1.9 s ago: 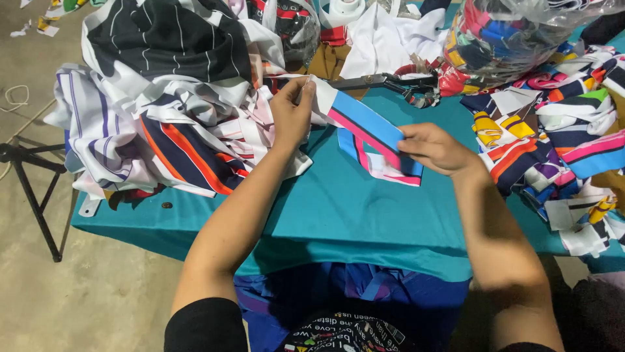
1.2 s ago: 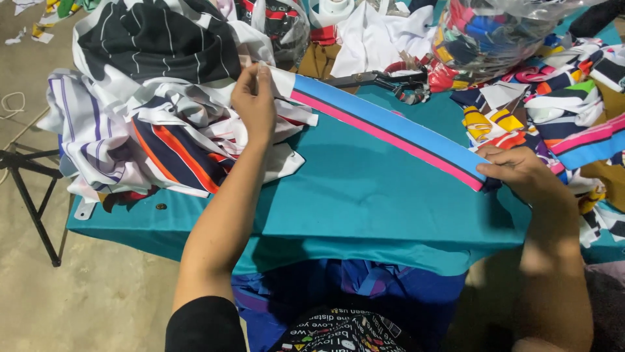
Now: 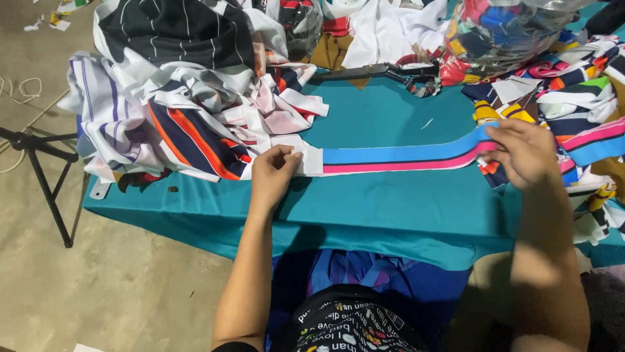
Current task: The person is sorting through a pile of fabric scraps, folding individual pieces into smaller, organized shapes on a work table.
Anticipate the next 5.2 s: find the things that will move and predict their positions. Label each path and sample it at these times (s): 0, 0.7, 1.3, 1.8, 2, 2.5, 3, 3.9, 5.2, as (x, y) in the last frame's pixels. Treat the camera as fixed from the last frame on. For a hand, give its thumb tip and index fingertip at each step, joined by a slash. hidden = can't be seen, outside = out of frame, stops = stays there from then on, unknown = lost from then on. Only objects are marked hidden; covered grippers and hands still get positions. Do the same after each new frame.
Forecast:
blue and pink striped fabric strip: (395, 158) (341, 169) (334, 163) (326, 168) (327, 162) (333, 168) (386, 115) (388, 115) (385, 132)
left hand: (298, 154)/(296, 157) (297, 154)/(303, 153) (300, 158)/(303, 154) (308, 163)/(308, 159) (309, 164)/(310, 160) (293, 153)/(293, 147) (341, 109)/(343, 104) (341, 116)/(344, 110) (340, 128)/(344, 118)
right hand: (486, 130)/(486, 127) (309, 152)/(307, 149) (348, 143)/(329, 127) (318, 156)/(309, 128) (315, 173)/(306, 156) (354, 174)/(356, 173) (429, 120)/(430, 115) (432, 111)/(433, 105) (430, 125)/(425, 113)

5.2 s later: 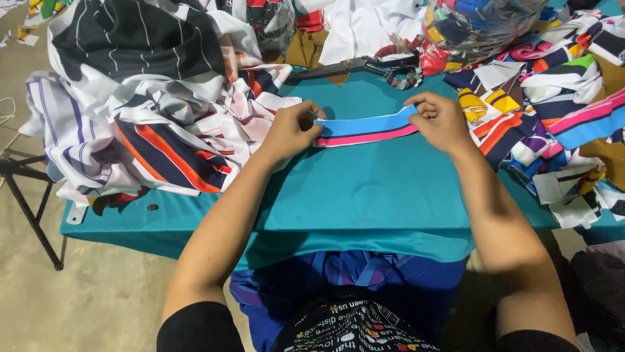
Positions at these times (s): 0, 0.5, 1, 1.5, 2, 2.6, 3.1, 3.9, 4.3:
blue and pink striped fabric strip: (367, 128) (366, 129) (363, 131) (366, 129) (337, 132) (392, 128) (347, 125) (395, 123) (404, 120)
left hand: (321, 128)/(323, 117) (322, 127)/(324, 110) (320, 125)/(325, 118) (307, 118)/(311, 110) (313, 126)/(313, 117) (312, 114)/(313, 110) (326, 121)/(325, 116) (314, 132)/(312, 126) (303, 120)/(308, 119)
right hand: (415, 117)/(408, 105) (403, 138)/(391, 113) (405, 127)/(404, 121) (431, 104)/(436, 102) (340, 135)/(351, 135) (327, 128)/(343, 137) (352, 119)/(351, 136) (471, 97)/(468, 106) (492, 89)/(487, 90)

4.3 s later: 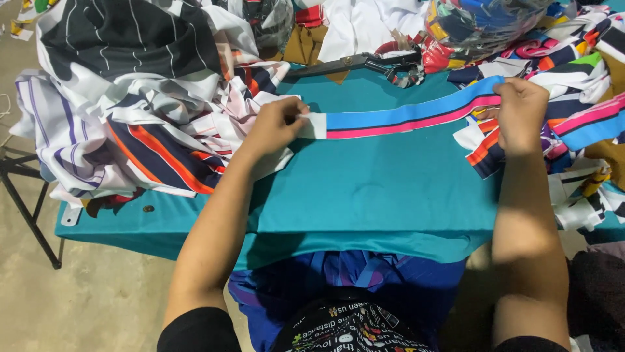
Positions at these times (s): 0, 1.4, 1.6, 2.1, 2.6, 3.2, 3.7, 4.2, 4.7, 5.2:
blue and pink striped fabric strip: (405, 118) (410, 114) (401, 117) (330, 129) (371, 123) (323, 132) (343, 126) (345, 118) (338, 102) (348, 110)
left hand: (302, 119)/(308, 117) (304, 131)/(303, 129) (307, 128)/(301, 130) (304, 129)/(307, 123) (300, 128)/(305, 127) (305, 128)/(307, 129) (304, 121)/(306, 118) (315, 114)/(330, 114) (292, 90)/(302, 85) (309, 115)/(311, 109)
right hand: (496, 86)/(491, 87) (513, 78)/(510, 73) (478, 72)/(479, 68) (339, 118)/(334, 112) (313, 129)/(309, 127) (337, 128)/(338, 128) (398, 95)/(374, 72) (347, 124)/(338, 97) (368, 106)/(364, 101) (382, 105)/(377, 103)

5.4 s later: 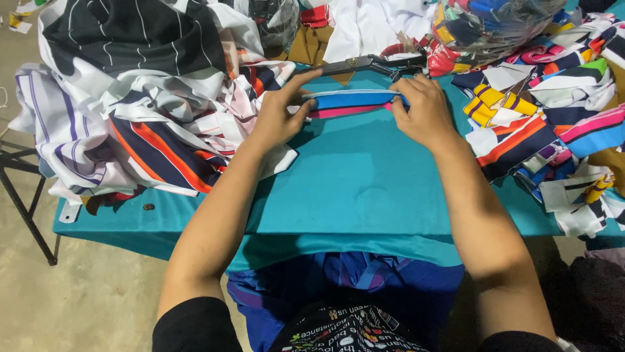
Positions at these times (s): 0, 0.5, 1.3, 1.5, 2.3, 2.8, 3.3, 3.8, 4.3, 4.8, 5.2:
blue and pink striped fabric strip: (353, 103) (355, 105) (367, 106) (368, 104) (344, 117) (327, 125) (339, 120) (345, 118) (359, 114) (354, 117) (352, 118)
left hand: (311, 102)/(322, 73) (313, 107)/(326, 93) (317, 106)/(323, 94) (316, 105)/(322, 94) (324, 115)/(328, 111) (327, 107)/(325, 114) (323, 118)/(326, 113) (330, 123)/(333, 114) (335, 115)/(349, 100) (337, 125)/(351, 107) (335, 123)/(342, 117)
right hand: (396, 98)/(391, 93) (394, 102)/(389, 98) (406, 94)/(404, 86) (408, 90)/(407, 83) (363, 106)/(364, 96) (332, 116)/(329, 112) (369, 130)/(358, 121) (364, 114)/(353, 84) (361, 118)/(363, 110) (364, 119)/(359, 115) (367, 115)/(358, 115)

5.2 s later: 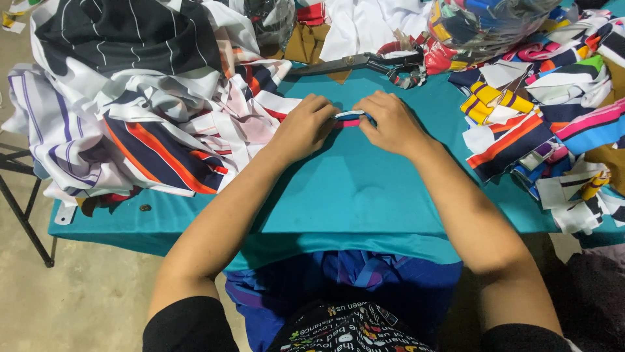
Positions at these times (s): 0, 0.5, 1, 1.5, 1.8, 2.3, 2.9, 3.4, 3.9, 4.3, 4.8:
blue and pink striped fabric strip: (349, 117) (344, 114) (348, 112) (363, 111) (377, 110) (368, 122) (373, 119) (359, 105) stops
left hand: (331, 122)/(338, 116) (331, 117)/(337, 111) (331, 120)/(335, 114) (352, 128)/(358, 113) (375, 115)/(371, 122) (371, 124)/(363, 131) (373, 105)/(366, 102) (358, 89)/(356, 92) (356, 96)/(357, 90) (351, 84)/(352, 86) (356, 93)/(355, 85)
right hand: (363, 114)/(354, 113) (370, 107)/(358, 108) (372, 105)/(362, 103) (379, 93)/(378, 98) (383, 89)/(383, 100) (371, 94)/(367, 98) (374, 95)/(368, 88) (365, 94)/(357, 89) (364, 96)/(361, 85) (370, 97)/(362, 87) (369, 88)/(359, 87)

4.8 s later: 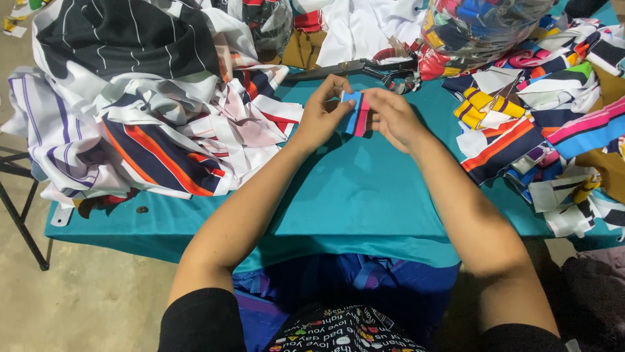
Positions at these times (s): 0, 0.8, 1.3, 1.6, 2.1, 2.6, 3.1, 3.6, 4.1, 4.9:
blue and pink striped fabric strip: (355, 112) (357, 109) (353, 106) (353, 102) (355, 104) (368, 107) (362, 104) (364, 105) (367, 112) (361, 107)
left hand: (353, 100)/(352, 92) (354, 107)/(354, 96) (345, 97)/(348, 90) (350, 99)/(346, 86) (354, 106)/(355, 93) (356, 111)/(367, 98) (358, 106)/(356, 100) (358, 105)/(357, 99) (350, 97)/(351, 96) (354, 101)/(359, 95)
right hand: (366, 95)/(356, 94) (360, 106)/(357, 92) (365, 102)/(357, 92) (366, 101)/(357, 85) (356, 113)/(360, 99) (360, 113)/(360, 109) (360, 109)/(356, 100) (358, 113)/(359, 95) (367, 113)/(358, 103) (363, 102)/(359, 93)

